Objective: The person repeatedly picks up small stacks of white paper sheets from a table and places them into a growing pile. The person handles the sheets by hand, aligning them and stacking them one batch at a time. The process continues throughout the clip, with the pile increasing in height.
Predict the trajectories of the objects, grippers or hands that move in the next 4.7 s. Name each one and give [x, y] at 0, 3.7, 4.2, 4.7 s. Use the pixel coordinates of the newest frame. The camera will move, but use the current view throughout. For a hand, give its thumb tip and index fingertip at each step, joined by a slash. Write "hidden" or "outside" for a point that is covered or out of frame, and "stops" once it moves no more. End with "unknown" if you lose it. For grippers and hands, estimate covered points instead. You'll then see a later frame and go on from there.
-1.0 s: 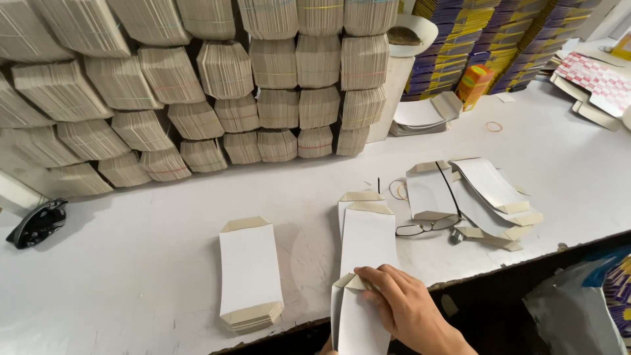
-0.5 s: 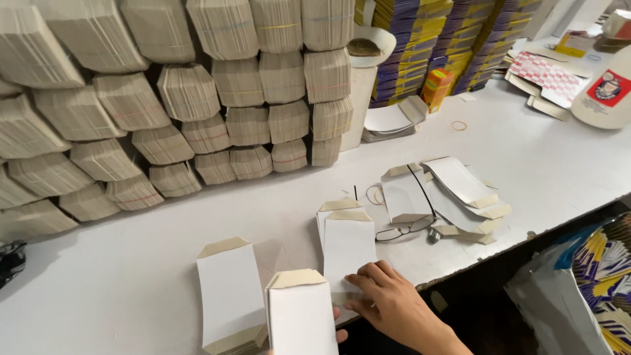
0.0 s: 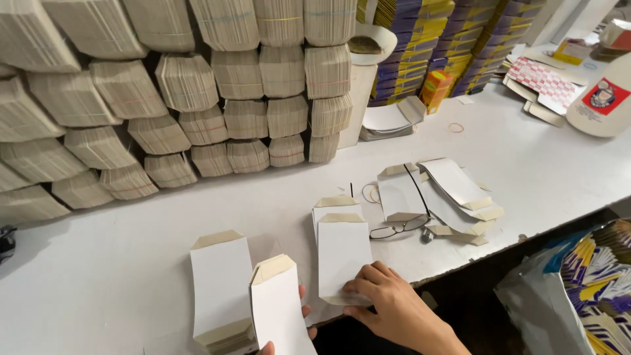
stack of white flapped paper sheets: [281, 311] [339, 292] [341, 285] [345, 291]
right hand: [348, 313]/[345, 290] [347, 293]/[320, 244] [349, 270]/[333, 241] [333, 317]/[332, 313]

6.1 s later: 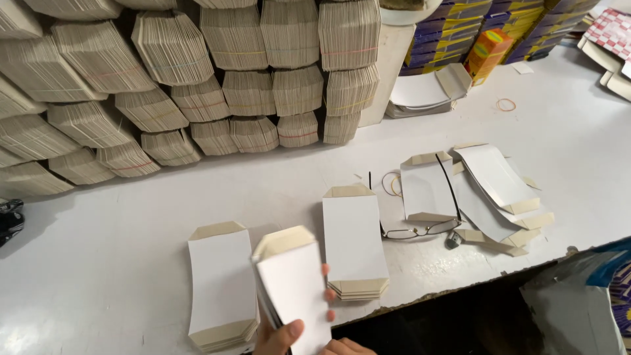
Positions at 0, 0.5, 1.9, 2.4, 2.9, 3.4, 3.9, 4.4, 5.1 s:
stack of white flapped paper sheets: [294, 291] [290, 294] [357, 307] [359, 310] [296, 288] [299, 285] [299, 303] [313, 301] [292, 296]
left hand: [303, 320]/[293, 255] [278, 298]/[288, 260] unknown
right hand: [332, 350]/[331, 346] [355, 307]/[367, 300] [369, 278]/[384, 236] [373, 272]/[363, 258] [354, 302]/[359, 273] [332, 338]/[343, 338] [357, 295]/[356, 270] [332, 350]/[342, 313] [331, 345]/[348, 334]

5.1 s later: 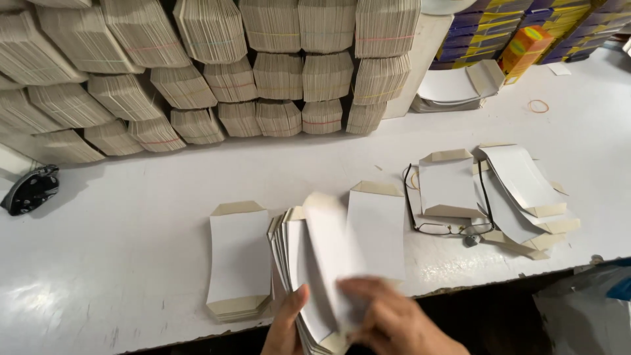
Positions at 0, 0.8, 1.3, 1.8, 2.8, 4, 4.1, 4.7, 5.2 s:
stack of white flapped paper sheets: [311, 281] [307, 275] [338, 273] [327, 279] [341, 279] [345, 288] [314, 281] [375, 300] [299, 276]
left hand: [300, 286]/[315, 253] [308, 280]/[299, 242] [319, 288]/[342, 265] [331, 297]/[334, 249] [334, 295]/[339, 261] [348, 339]/[346, 273] [329, 314]/[321, 251] [374, 340]/[377, 288] [310, 281]/[302, 248]
right hand: [347, 332]/[366, 323] [375, 306]/[381, 291] [353, 329]/[358, 319] [354, 325]/[367, 336] [358, 344]/[372, 317] [390, 263]/[391, 236] [376, 298]/[375, 269] [391, 254]/[418, 226] [366, 300]/[377, 286]

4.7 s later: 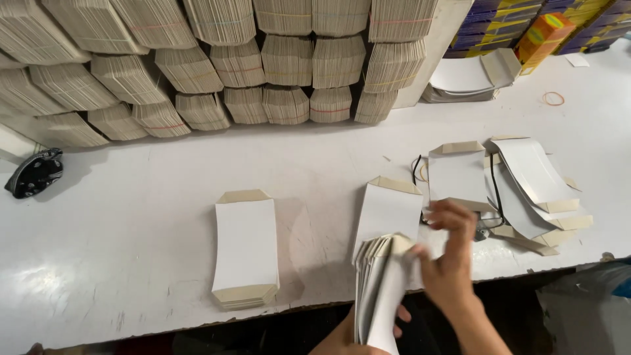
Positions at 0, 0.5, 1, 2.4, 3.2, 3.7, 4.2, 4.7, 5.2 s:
stack of white flapped paper sheets: [380, 296] [302, 271] [371, 290] [379, 305] [391, 306] [376, 300] [388, 311] [402, 264] [357, 276]
left hand: [379, 337]/[381, 283] [314, 276]/[306, 241] [374, 349]/[369, 272] unknown
right hand: [397, 251]/[426, 223] [369, 295]/[381, 282] [413, 237]/[430, 209] [399, 269]/[403, 231] [397, 261]/[394, 241] [395, 269]/[384, 226] [388, 276]/[384, 236] [445, 222]/[437, 216] [394, 232]/[368, 228]

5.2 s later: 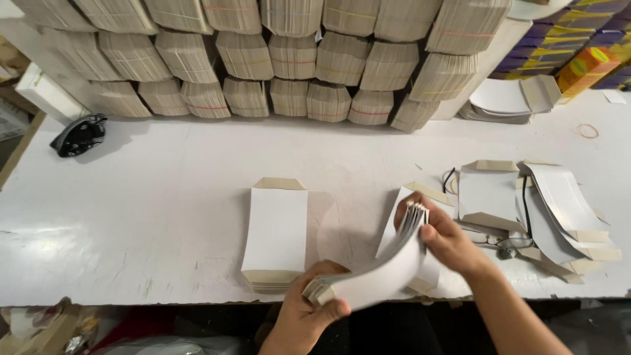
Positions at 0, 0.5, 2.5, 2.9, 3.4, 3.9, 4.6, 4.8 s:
stack of white flapped paper sheets: [385, 268] [346, 244] hidden hidden hidden hidden hidden hidden
thick pile of white flapped paper sheets: [276, 232] [276, 232] [290, 269] [296, 220] [297, 224] [297, 235] [302, 253] [312, 266]
left hand: [350, 309]/[354, 292] [354, 279]/[317, 253] unknown
right hand: [427, 230]/[396, 225] [378, 186]/[350, 190] [333, 270]/[334, 212] [332, 267]/[356, 184] [326, 264]/[352, 192] [325, 263]/[343, 192] [328, 255]/[350, 222] [324, 279]/[350, 235]

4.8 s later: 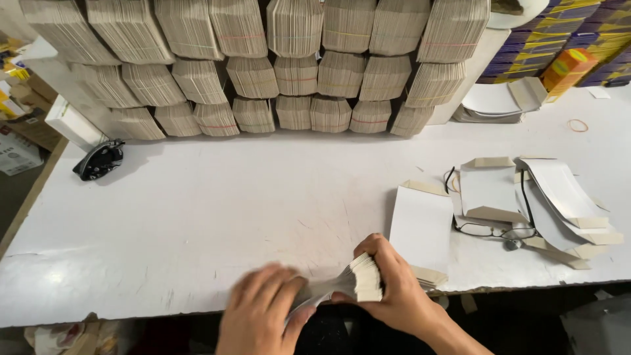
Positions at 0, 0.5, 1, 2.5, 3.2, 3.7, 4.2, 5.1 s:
thick pile of white flapped paper sheets: [325, 286] [300, 236] [306, 223] stops
thin stack of white flapped paper sheets: hidden hidden [393, 240] [402, 281] [415, 298] [369, 281] [385, 277] [392, 282]
left hand: [310, 308]/[297, 277] [290, 231]/[275, 221] [336, 246]/[345, 220] [395, 325]/[382, 281] [418, 318]/[419, 289] [363, 267]/[383, 260] [379, 272]/[389, 261] [395, 299]/[399, 267]
right hand: [337, 298]/[359, 253] [417, 286]/[416, 266] [390, 311]/[408, 309] [395, 313]/[415, 290] [418, 261]/[441, 226] [400, 317]/[403, 289] [394, 342]/[416, 327] [410, 318]/[427, 293]

